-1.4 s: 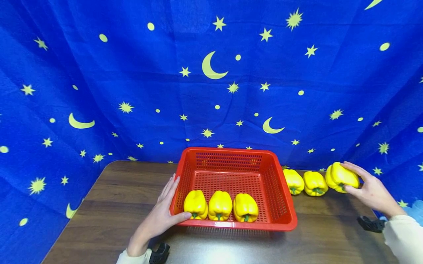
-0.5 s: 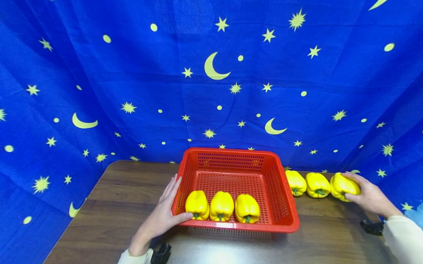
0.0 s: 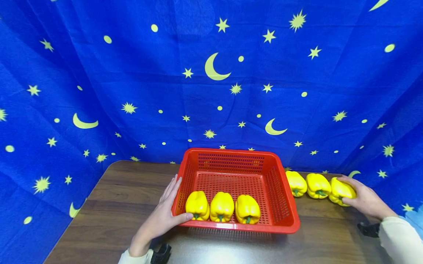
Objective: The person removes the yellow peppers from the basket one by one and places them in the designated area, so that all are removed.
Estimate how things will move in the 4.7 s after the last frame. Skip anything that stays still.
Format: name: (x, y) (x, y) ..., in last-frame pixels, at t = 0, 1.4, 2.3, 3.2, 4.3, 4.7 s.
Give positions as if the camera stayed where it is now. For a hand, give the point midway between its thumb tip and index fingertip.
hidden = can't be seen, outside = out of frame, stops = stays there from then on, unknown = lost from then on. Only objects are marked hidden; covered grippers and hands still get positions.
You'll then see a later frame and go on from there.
right hand: (338, 190) (333, 174) (275, 168) (252, 182) (241, 203) (242, 208)

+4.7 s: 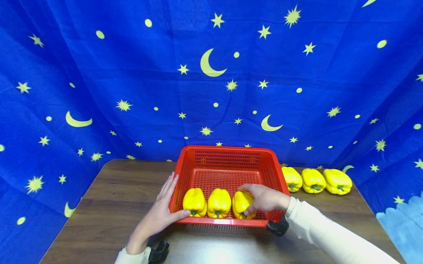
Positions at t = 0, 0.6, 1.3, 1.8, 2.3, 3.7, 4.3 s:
yellow bell pepper: (244, 205) (244, 205) (249, 200) (252, 199) (260, 198) (293, 197) (307, 201)
right hand: (239, 204) (240, 203) (245, 198) (248, 194) (257, 193) (290, 194) (306, 198)

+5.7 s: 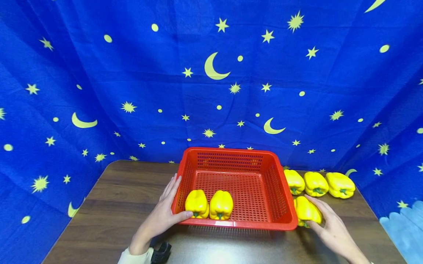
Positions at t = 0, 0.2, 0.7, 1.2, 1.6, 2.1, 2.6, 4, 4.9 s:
right hand: (305, 209) (302, 209) (299, 209) (298, 207) (296, 208) (299, 204) (293, 191) (234, 173) (215, 198)

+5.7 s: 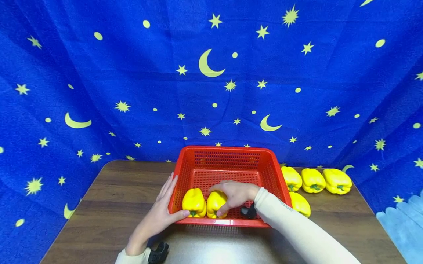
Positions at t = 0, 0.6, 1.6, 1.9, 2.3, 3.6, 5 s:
yellow bell pepper: (217, 204) (218, 202) (222, 198) (225, 195) (230, 192) (259, 191) (297, 197)
right hand: (211, 203) (213, 201) (217, 195) (221, 191) (225, 189) (257, 188) (297, 195)

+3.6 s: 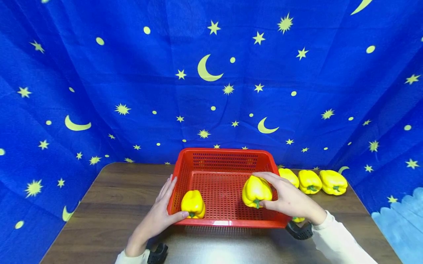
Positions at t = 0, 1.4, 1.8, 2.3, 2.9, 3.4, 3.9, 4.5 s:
yellow bell pepper: (256, 191) (294, 197) (305, 200) (314, 202) (321, 202) (322, 203) (319, 207) (319, 208)
right hand: (255, 189) (294, 195) (305, 199) (315, 202) (321, 202) (322, 203) (318, 205) (317, 207)

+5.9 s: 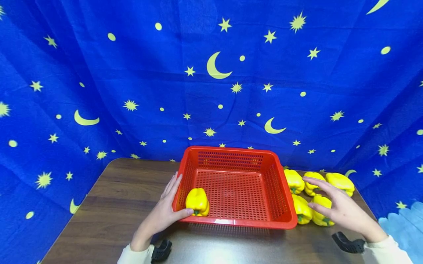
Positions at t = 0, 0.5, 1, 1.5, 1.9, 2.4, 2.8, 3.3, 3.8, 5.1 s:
yellow bell pepper: (197, 202) (197, 202) (197, 202) (197, 202) (197, 202) (197, 202) (197, 202) (198, 201) (204, 192) (259, 188)
right hand: (304, 192) (274, 183) (240, 176) (220, 173) (203, 181) (194, 197) (192, 204) (194, 199) (199, 190) (256, 185)

